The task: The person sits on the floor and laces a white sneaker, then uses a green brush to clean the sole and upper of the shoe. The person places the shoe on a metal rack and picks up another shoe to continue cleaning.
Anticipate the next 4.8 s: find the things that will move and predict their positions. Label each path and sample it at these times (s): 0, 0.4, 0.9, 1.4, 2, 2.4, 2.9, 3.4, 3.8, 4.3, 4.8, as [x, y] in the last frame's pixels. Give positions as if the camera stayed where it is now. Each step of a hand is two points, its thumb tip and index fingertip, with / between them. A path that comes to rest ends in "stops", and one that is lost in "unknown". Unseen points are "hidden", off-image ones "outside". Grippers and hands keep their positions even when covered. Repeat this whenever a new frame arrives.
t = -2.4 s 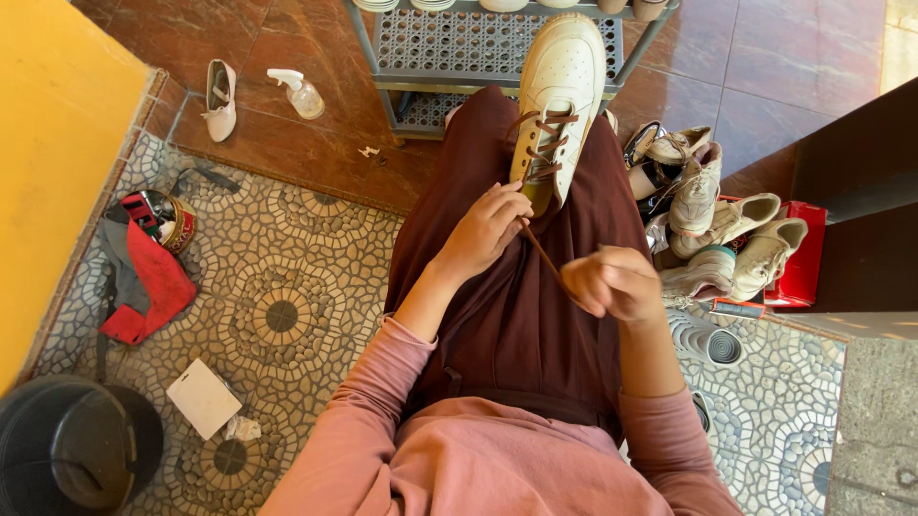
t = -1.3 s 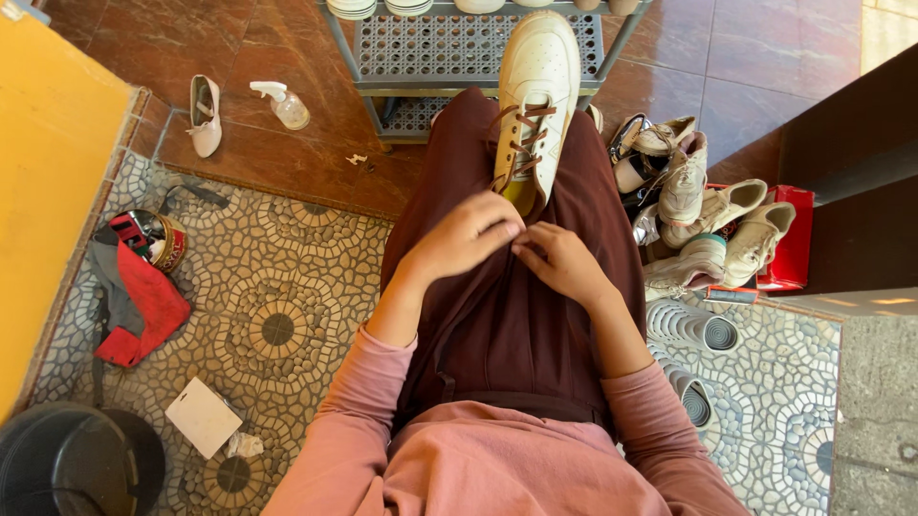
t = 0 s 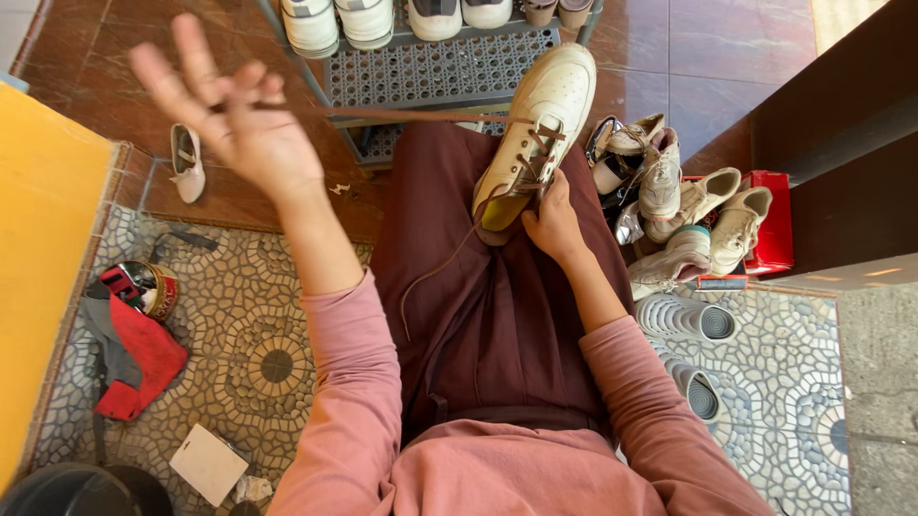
white sneaker: [535, 139] [506, 117] [507, 125] [507, 125] [507, 125] [507, 125] [508, 125] [514, 128] stops
brown shoelace: [528, 158] [500, 137] [496, 156] [498, 158] [501, 158] [498, 154] [500, 143] [514, 139] [528, 143] [524, 156] [524, 153]
left hand: [233, 79]/[151, 59] [504, 197]/[501, 156] [527, 287]/[516, 283] [501, 260]/[517, 244] [492, 261]/[503, 240] [509, 186]/[532, 206] [486, 129]/[494, 156] [514, 140]/[515, 147] [531, 144]/[514, 134] [522, 149]/[495, 155] [518, 157]/[515, 152]
right hand: [526, 212]/[553, 163] [513, 196]/[527, 155] [506, 236]/[497, 224] [527, 206]/[519, 217] [567, 189]/[573, 166] [512, 235]/[516, 226] [525, 132]/[542, 126] [531, 137]/[540, 129] [538, 155]/[544, 143] [532, 163]/[537, 149] [530, 163]/[533, 153]

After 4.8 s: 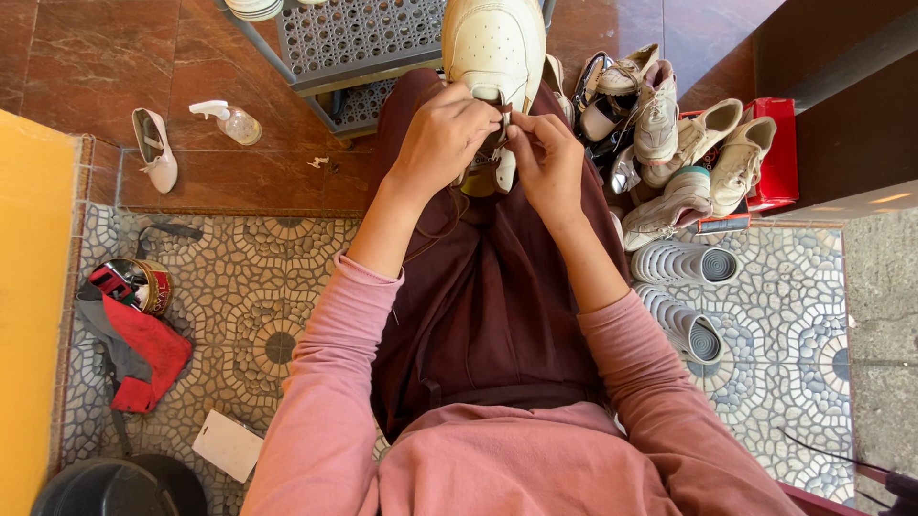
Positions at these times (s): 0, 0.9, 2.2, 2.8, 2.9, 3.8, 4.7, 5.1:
white sneaker: [492, 86] [487, 95] [471, 85] [487, 94] stops
brown shoelace: [502, 120] [489, 126] [468, 103] [489, 114] [493, 114] [488, 111] [490, 110] [496, 117]
left hand: [495, 125]/[490, 121] [473, 135]/[425, 107] [479, 148]/[480, 135] [460, 126]/[453, 95] [466, 127]/[457, 94] [467, 112]/[461, 103] [473, 122]/[468, 109] [475, 122]/[468, 116]
right hand: [510, 131]/[514, 118] [588, 196]/[585, 200] [481, 97]/[488, 93] [560, 252]/[559, 254] [569, 277]/[570, 278] [598, 198]/[600, 189] [504, 110]/[509, 113] [535, 114]/[537, 114]

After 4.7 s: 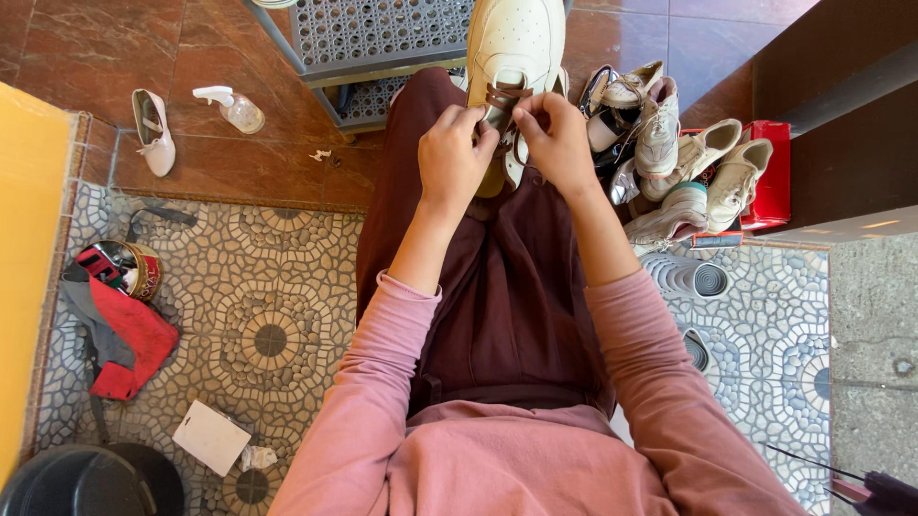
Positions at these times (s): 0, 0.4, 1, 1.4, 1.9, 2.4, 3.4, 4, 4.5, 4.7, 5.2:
brown shoelace: [503, 112] [511, 118] [497, 111] [497, 111] [495, 111] [495, 109] [497, 105] [497, 106] [504, 127] [495, 121] [490, 131]
left hand: [487, 122]/[484, 109] [489, 122]/[483, 116] [476, 121]/[473, 112] [476, 120]/[473, 112] [474, 121]/[472, 113] [476, 122]/[473, 111] [479, 122]/[477, 113] [477, 105]/[475, 103] [489, 176]/[493, 168] [495, 195]/[490, 198] [485, 260]/[463, 285]
right hand: [517, 113]/[522, 115] [550, 118]/[552, 118] [497, 112]/[520, 106] [493, 112]/[510, 117] [497, 122]/[510, 121] [499, 113]/[514, 122] [500, 110]/[513, 112] [496, 113]/[506, 108] [493, 193]/[488, 212] [500, 282]/[511, 308] [554, 195]/[536, 212]

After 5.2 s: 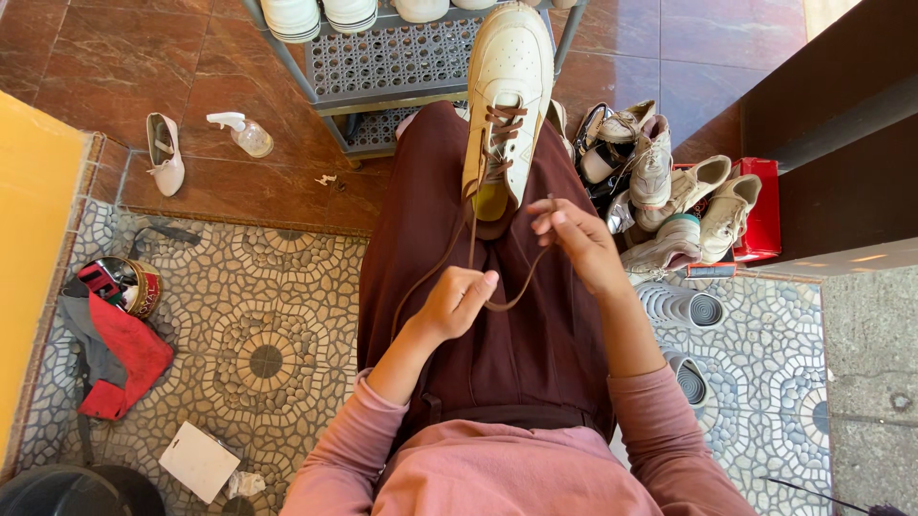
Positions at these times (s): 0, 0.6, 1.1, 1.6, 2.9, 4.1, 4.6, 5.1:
brown shoelace: [498, 152] [507, 147] [503, 126] [502, 117] [518, 152] stops
left hand: [491, 274]/[470, 299] [520, 293]/[503, 313] [522, 191]/[533, 188] [491, 137]/[493, 154] [515, 170]/[509, 174] stops
right hand: [559, 213]/[541, 229] [496, 206]/[483, 215] [515, 212]/[513, 203] [503, 139]/[530, 133] [533, 176]/[532, 169] stops

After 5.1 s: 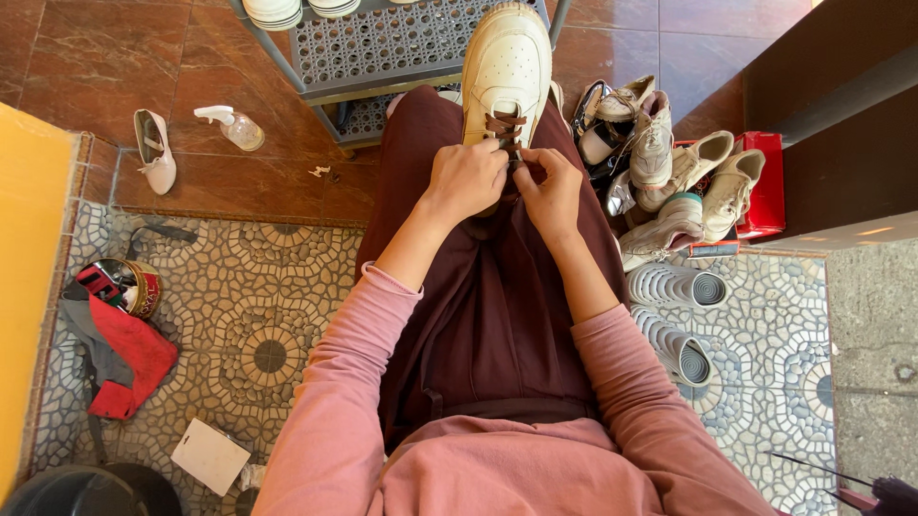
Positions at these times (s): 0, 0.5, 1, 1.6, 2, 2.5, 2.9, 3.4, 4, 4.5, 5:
brown shoelace: [505, 136] [506, 133] [502, 134] [489, 140] [490, 139] [490, 139] [487, 137] [484, 136] [483, 129] stops
left hand: [505, 164]/[496, 170] [504, 163]/[501, 166] [504, 159]/[504, 155] [459, 191]/[456, 156] [471, 190]/[462, 159] [467, 185]/[459, 160] [472, 181]/[461, 156] [464, 175]/[460, 155] [460, 171]/[458, 149] [457, 148]/[455, 146] [458, 197]/[466, 191]
right hand: [521, 165]/[523, 151] [521, 164]/[522, 152] [524, 160]/[523, 156] [570, 254]/[564, 259] [500, 173]/[501, 173] [570, 243]/[562, 248] [588, 232]/[584, 236] [507, 161]/[500, 151] [477, 153]/[489, 150] [478, 155]/[480, 147] [469, 214]/[471, 239]

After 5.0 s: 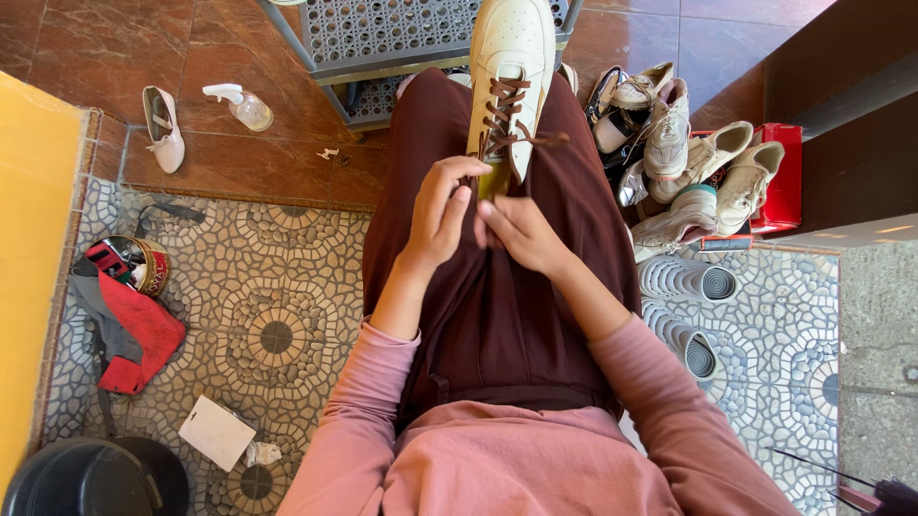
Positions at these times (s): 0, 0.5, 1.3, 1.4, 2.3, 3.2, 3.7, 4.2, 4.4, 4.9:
brown shoelace: [502, 118] [494, 129] [500, 123] [499, 123] [506, 116] [512, 114] [505, 118] [500, 118] [499, 117] [514, 142]
left hand: [476, 190]/[484, 184] [495, 232]/[463, 244] [522, 196]/[527, 190] [508, 183]/[516, 177] [514, 155]/[510, 158] [520, 160]/[522, 151] [475, 174]/[463, 160] [473, 156]/[469, 159] [472, 160]/[465, 168] [452, 194]/[443, 203]
right hand: [485, 207]/[486, 232] [612, 198]/[591, 226] [516, 211]/[514, 215] [519, 202]/[515, 201] [524, 166]/[527, 154] [540, 150]/[535, 151] [640, 273]/[641, 285] [538, 174]/[553, 166] [523, 162]/[530, 168] [552, 196]/[557, 206]

